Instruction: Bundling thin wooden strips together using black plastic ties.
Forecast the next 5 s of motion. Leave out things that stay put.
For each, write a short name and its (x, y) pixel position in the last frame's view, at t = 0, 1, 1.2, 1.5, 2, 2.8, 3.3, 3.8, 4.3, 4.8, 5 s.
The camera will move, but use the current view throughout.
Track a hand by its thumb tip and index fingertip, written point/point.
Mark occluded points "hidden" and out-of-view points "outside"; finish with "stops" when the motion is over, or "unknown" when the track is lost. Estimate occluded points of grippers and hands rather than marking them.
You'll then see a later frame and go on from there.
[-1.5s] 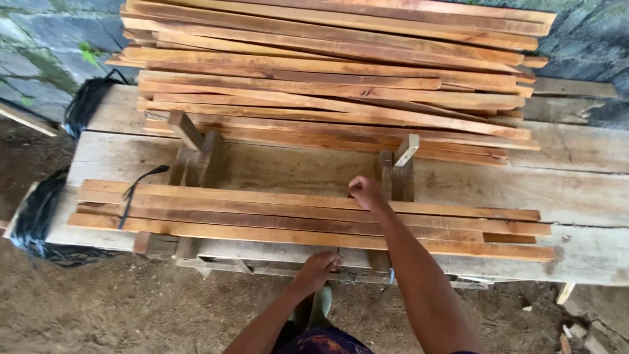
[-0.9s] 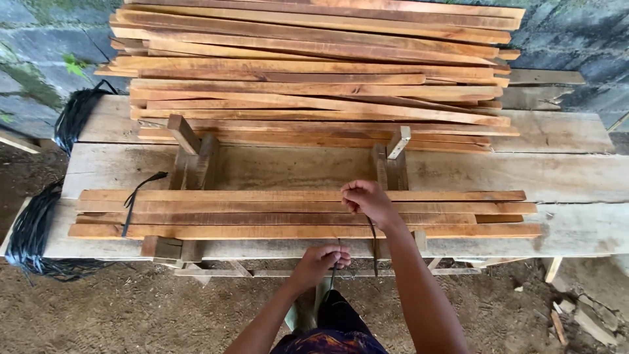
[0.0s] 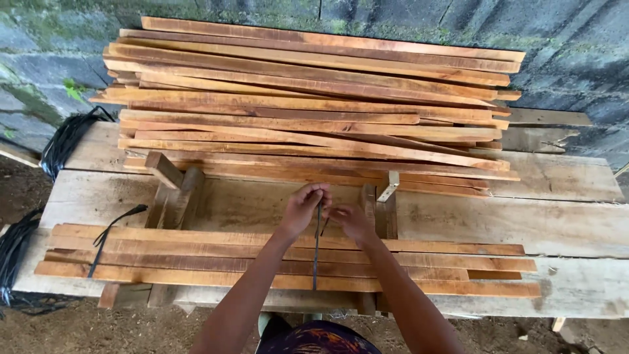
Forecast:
black plastic tie: (317, 232) (310, 248) (310, 250) (316, 252) (319, 255) (323, 247) (323, 247) (323, 248) (318, 248) (327, 251) (323, 248)
left hand: (320, 191)/(327, 186) (310, 225)/(316, 234) (318, 224)/(323, 235) (314, 229)/(320, 238) (305, 223)/(309, 231) (303, 231)/(311, 236) (302, 229)/(310, 234) (305, 228)/(314, 233) (297, 227)/(306, 233) (304, 232)/(313, 238) (298, 228)/(307, 232)
right hand: (327, 211)/(324, 211) (324, 233)/(329, 237) (323, 226)/(321, 229) (332, 205)/(325, 212) (343, 254)/(348, 261) (329, 217)/(324, 217) (327, 223)/(332, 228) (341, 200)/(331, 202) (341, 196)/(342, 213) (341, 227)/(342, 231) (331, 220)/(328, 219)

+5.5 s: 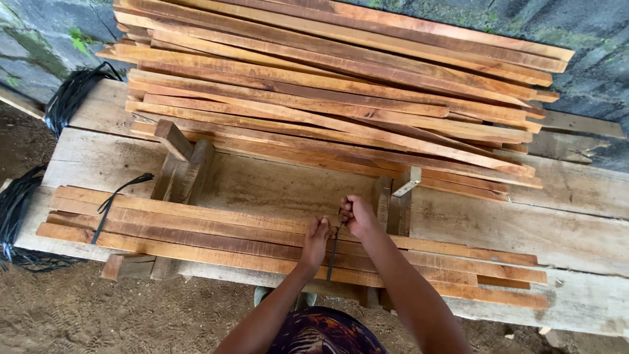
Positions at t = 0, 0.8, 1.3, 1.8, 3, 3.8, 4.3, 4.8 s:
black plastic tie: (335, 239) (331, 235) (330, 248) (330, 247) (335, 250) (334, 230) (335, 231) (336, 225)
left hand: (323, 218)/(330, 225) (324, 218)/(332, 229) (327, 216)/(329, 228) (326, 216)/(334, 226) (331, 213)/(341, 223) (336, 198)/(337, 202) (332, 189)/(335, 195) (332, 215)/(326, 210)
right hand: (345, 197)/(342, 199) (341, 193)/(349, 201) (337, 189)/(348, 202) (336, 187)/(345, 197) (336, 189)/(347, 193) (351, 195)/(355, 203) (337, 217)/(350, 217) (339, 210)/(353, 213)

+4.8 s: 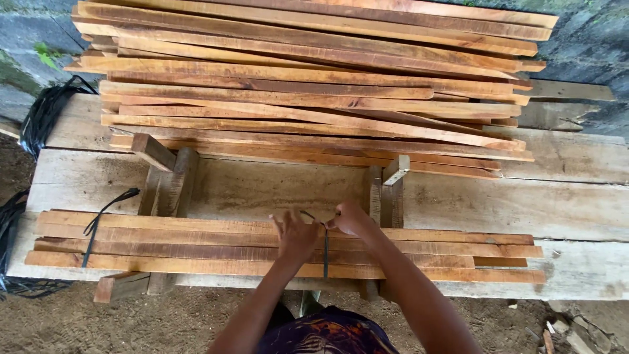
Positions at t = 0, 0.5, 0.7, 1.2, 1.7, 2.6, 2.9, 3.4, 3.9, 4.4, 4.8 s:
left hand: (320, 227)/(314, 222) (322, 221)/(321, 228) (319, 215)/(322, 222) (331, 222)/(327, 218) (330, 224)/(330, 223) (330, 226)/(325, 220) (325, 224)/(320, 220) (319, 226)/(316, 221) (321, 229)/(313, 226) (321, 227)/(321, 228) (323, 229)/(322, 229)
right hand: (327, 221)/(342, 223) (332, 219)/(341, 225) (329, 219)/(341, 229) (336, 220)/(339, 229) (318, 200)/(323, 208) (334, 225)/(330, 218) (332, 223)/(333, 231) (330, 228)/(330, 234) (329, 228)/(331, 230) stops

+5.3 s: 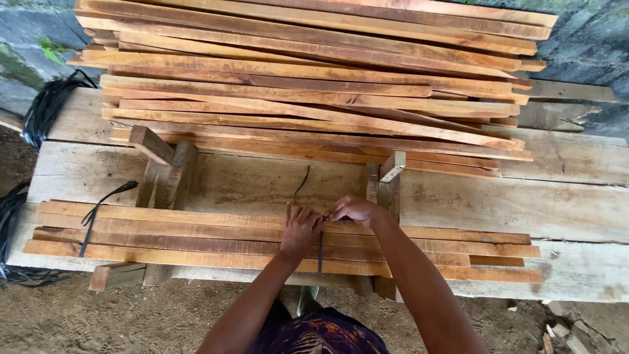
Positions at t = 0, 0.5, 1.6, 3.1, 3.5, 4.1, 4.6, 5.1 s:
bundle of wooden strips: (282, 246) (282, 246) (282, 246) (282, 246) (282, 246) (294, 226) (296, 226) (291, 231)
black plastic tie: (321, 228) (321, 237) (324, 222) (323, 219) (325, 223) (338, 241) (342, 211) (344, 215)
left hand: (323, 219)/(320, 220) (323, 214)/(321, 219) (326, 223)/(312, 224) (326, 235)/(321, 240) (325, 239)/(320, 242) (254, 219)/(250, 202) (228, 245)/(242, 213) (218, 253)/(240, 214)
right hand: (330, 219)/(330, 217) (326, 219)/(327, 219) (334, 205)/(338, 207) (314, 194)/(317, 200) (318, 193)/(325, 198) (325, 201)/(336, 186) (338, 252)/(331, 217) (347, 255)/(334, 217)

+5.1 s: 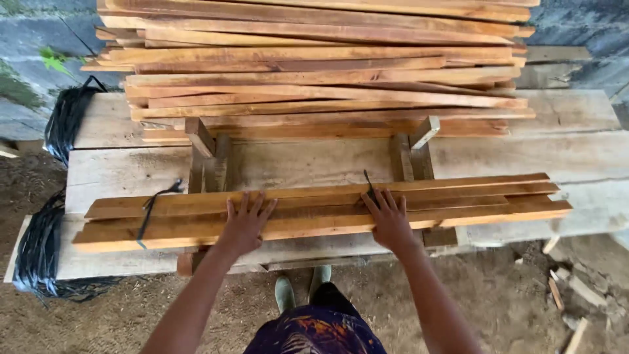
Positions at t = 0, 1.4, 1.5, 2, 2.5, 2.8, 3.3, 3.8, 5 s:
bundle of wooden strips: (322, 211) (319, 157) (320, 159) (317, 161) (324, 154) (324, 155) (327, 154) (331, 160) (320, 181)
black plastic tie: (371, 191) (357, 154) (356, 155) (367, 152) (368, 150) (368, 150) (368, 150) (370, 156) (359, 188)
left hand: (256, 240)/(274, 200) (255, 169)/(241, 149) (260, 170)/(246, 145) (310, 171)/(310, 142) (262, 172)/(259, 142) (261, 171)/(257, 147) (263, 169)/(256, 146) (264, 176)/(261, 151) (262, 195)/(253, 158)
right hand: (377, 228)/(362, 193) (351, 168)/(361, 143) (349, 169)/(359, 141) (310, 170)/(317, 144) (361, 167)/(364, 136) (362, 164)/(363, 135) (362, 166)/(367, 143) (366, 171)/(371, 147) (353, 182)/(365, 152)

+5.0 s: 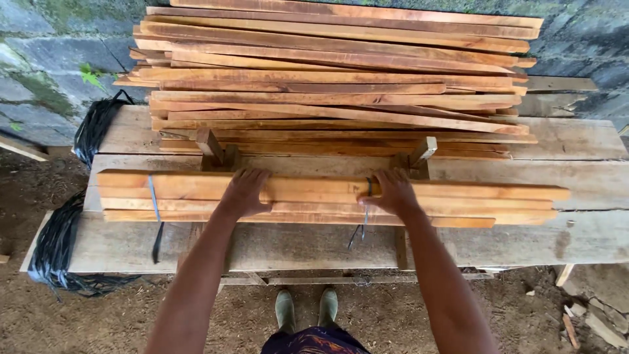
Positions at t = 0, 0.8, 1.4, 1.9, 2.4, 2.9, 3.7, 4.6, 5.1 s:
bundle of wooden strips: (329, 200) (324, 194) (320, 188) (323, 197) (326, 186) (325, 183) (325, 172) (327, 174) (331, 195)
black plastic tie: (367, 208) (363, 202) (361, 197) (366, 207) (371, 185) (370, 179) (368, 167) hidden hidden
left hand: (273, 210)/(267, 175) (257, 210)/(270, 180) (257, 196)/(268, 176) (256, 215)/(269, 186) (251, 196)/(256, 176) (257, 194)/(253, 169) (273, 186)/(268, 158) (262, 185)/(259, 163) (262, 206)/(260, 182)
right hand: (362, 203)/(374, 175) (373, 216)/(363, 185) (368, 211)/(359, 178) (375, 217)/(362, 186) (372, 203)/(372, 165) (369, 192)/(380, 171) (359, 191)/(363, 155) (361, 183)/(366, 160) (369, 206)/(372, 184)

